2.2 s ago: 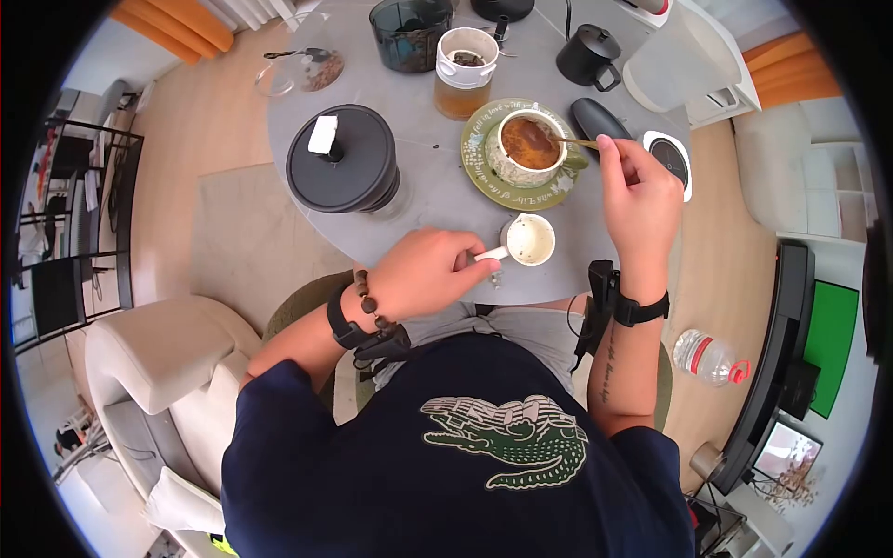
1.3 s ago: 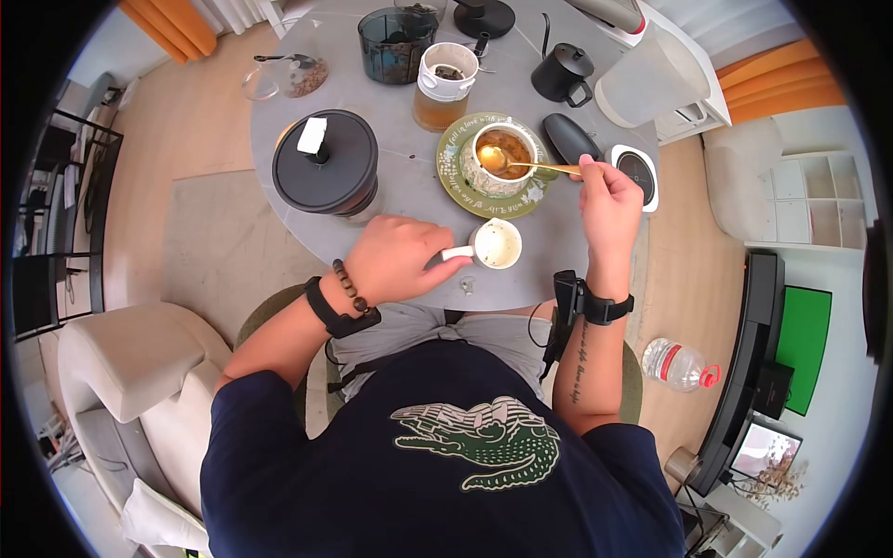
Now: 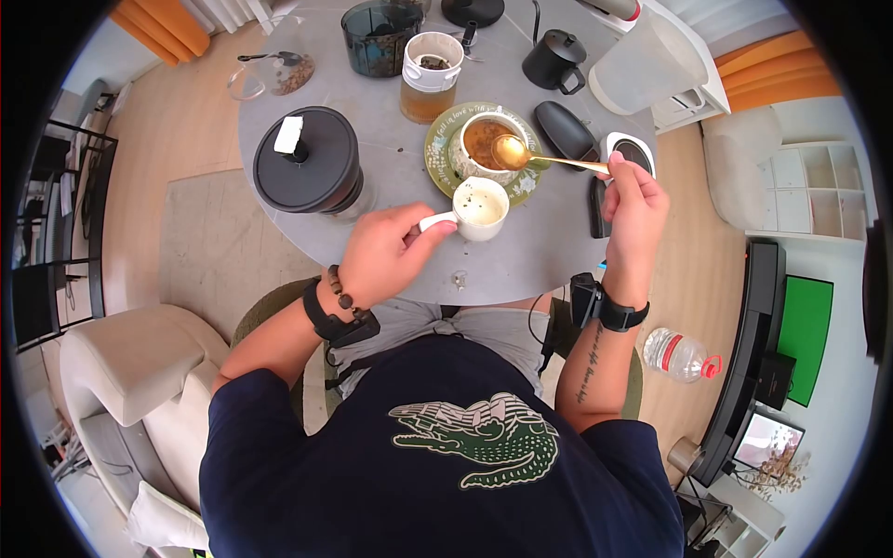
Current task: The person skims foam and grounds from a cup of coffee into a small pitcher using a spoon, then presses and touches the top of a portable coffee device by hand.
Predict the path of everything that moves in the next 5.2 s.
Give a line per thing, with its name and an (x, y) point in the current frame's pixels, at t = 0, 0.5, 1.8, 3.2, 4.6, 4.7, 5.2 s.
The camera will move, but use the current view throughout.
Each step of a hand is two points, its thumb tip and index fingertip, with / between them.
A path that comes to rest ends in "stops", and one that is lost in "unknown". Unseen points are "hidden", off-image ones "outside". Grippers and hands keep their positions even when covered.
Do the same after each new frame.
gold spoon: (554, 159) (538, 193) (521, 149) (540, 182) (536, 139) (535, 143) (531, 157)
right hand: (615, 153)/(598, 173) (592, 196)/(591, 203) (571, 139)/(561, 156) (597, 178)/(589, 192) (579, 149)/(580, 153) (578, 150)/(579, 156) (575, 153)/(574, 168)

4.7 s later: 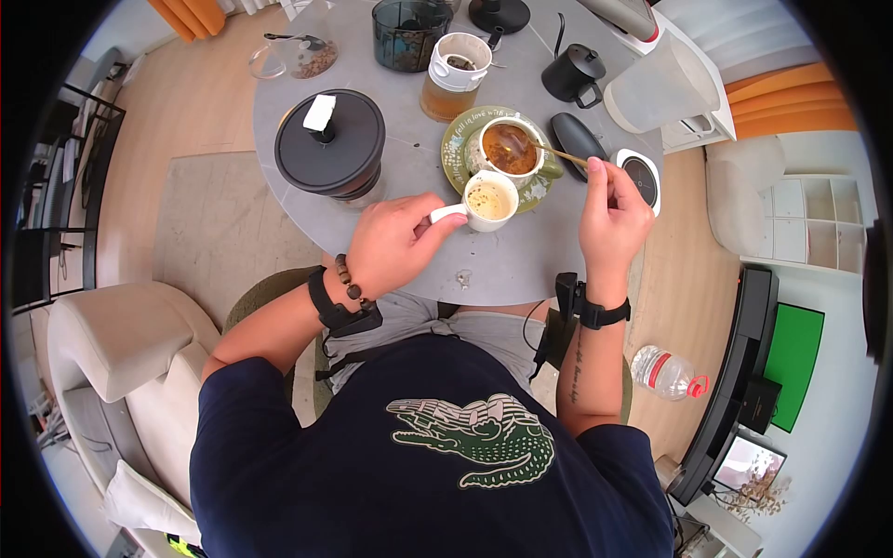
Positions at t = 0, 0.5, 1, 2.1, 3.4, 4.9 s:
gold spoon: (553, 151) (547, 164) (545, 167) (548, 199) (540, 162) (556, 148)
right hand: (593, 162)/(593, 168) (590, 164)/(586, 179) (598, 166)/(585, 184) (596, 213)/(596, 216) (593, 162)/(581, 178) (597, 161)/(597, 161)

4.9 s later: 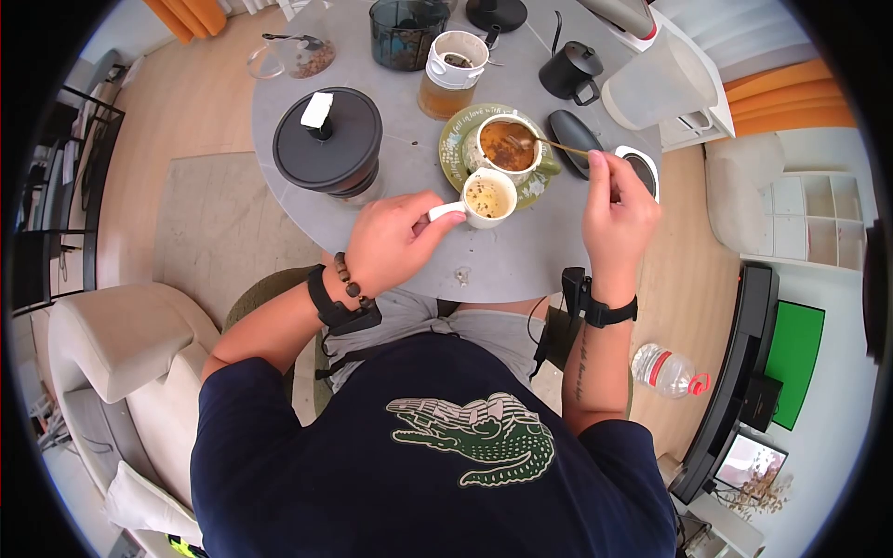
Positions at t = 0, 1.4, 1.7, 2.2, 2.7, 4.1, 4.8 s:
right hand: (595, 156)/(595, 156) (586, 140)/(576, 162) (596, 137)/(585, 153) (580, 143)/(583, 143) (597, 134)/(595, 144) (587, 139)/(574, 160) (612, 143)/(597, 166)

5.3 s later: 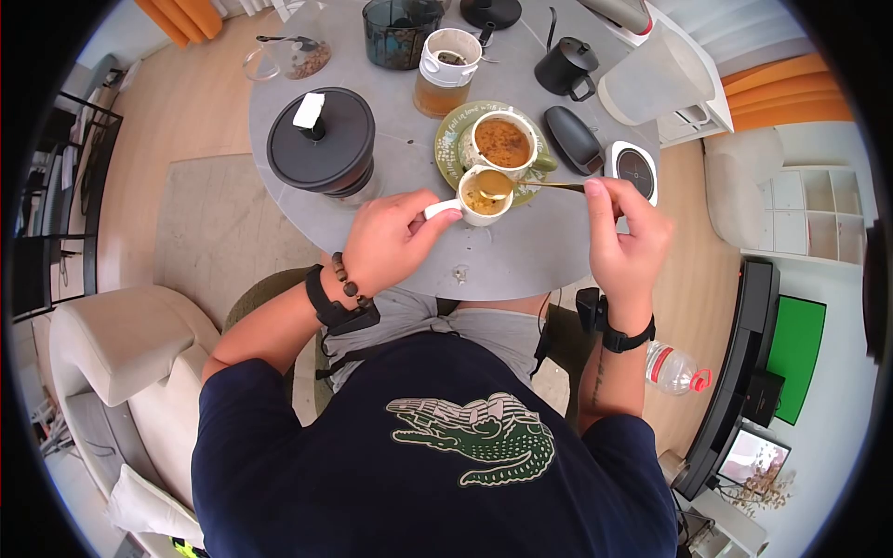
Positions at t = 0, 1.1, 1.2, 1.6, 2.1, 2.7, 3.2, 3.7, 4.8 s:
gold spoon: (537, 184) (533, 138) (533, 140) (537, 152) (535, 152) (546, 151) (550, 175) (567, 148) (538, 151)
right hand: (594, 179)/(594, 185) (561, 152)/(572, 151) (562, 152)/(573, 155) (573, 143)/(577, 158) (582, 141)/(573, 161) (598, 139)/(589, 162) (612, 161)/(602, 183) (621, 159)/(615, 167) (588, 142)/(576, 160)

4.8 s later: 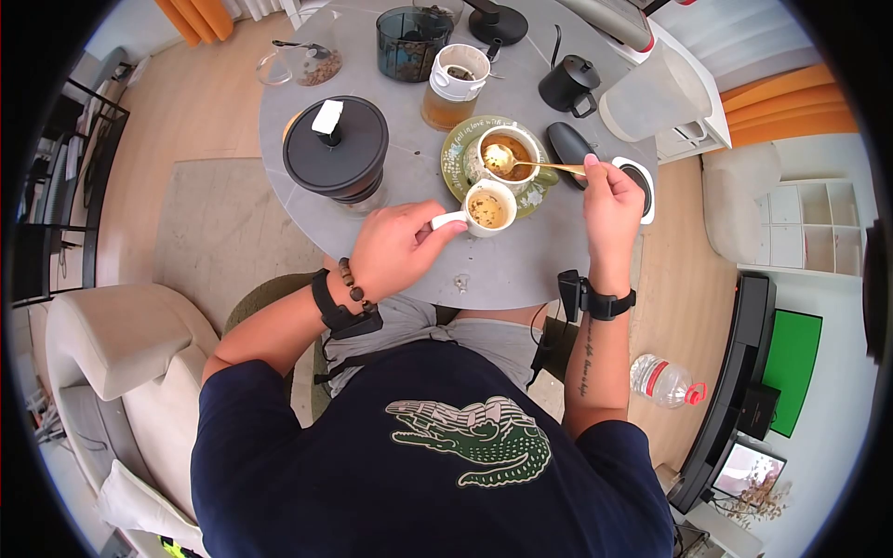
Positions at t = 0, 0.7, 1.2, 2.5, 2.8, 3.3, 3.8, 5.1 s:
gold spoon: (540, 165) (554, 177) (558, 182) (538, 163) (545, 165) (544, 194) (553, 161) (554, 179)
right hand: (588, 157)/(576, 175) (611, 169)/(597, 189) (618, 188)/(612, 193) (585, 156)/(574, 171) (598, 156)/(584, 177) (603, 192)/(598, 197) (601, 160)/(599, 169) (613, 173)/(596, 192)

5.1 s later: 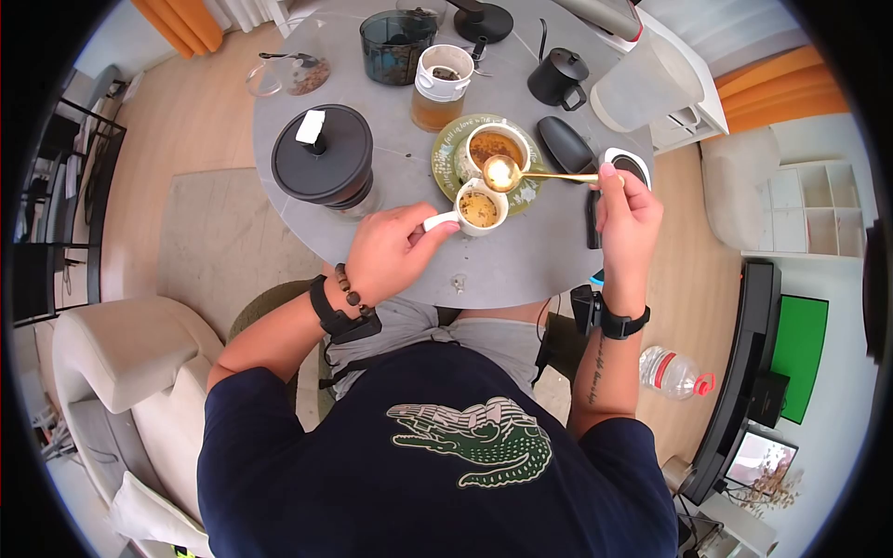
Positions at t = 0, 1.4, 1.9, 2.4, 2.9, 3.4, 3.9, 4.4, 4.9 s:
gold spoon: (544, 174) (554, 244) (555, 242) (548, 242) stops
small white pitcher with handle: (480, 208) (492, 246) stops
left hand: (450, 229)/(435, 228) (460, 256)/(451, 239) (515, 287)/(509, 240) (579, 491)/(608, 416) (614, 498)/(624, 424) (565, 504)/(595, 432) (587, 506)/(592, 440) (469, 266)/(474, 224) (454, 260)/(446, 238)
right hand: (604, 165)/(589, 185) (581, 251)/(587, 253) (584, 250)/(590, 251) (579, 250)/(584, 250) (577, 251)/(582, 252) (577, 251)/(582, 252) (575, 251)/(580, 252) (577, 255)/(584, 256) (584, 251)/(588, 255)

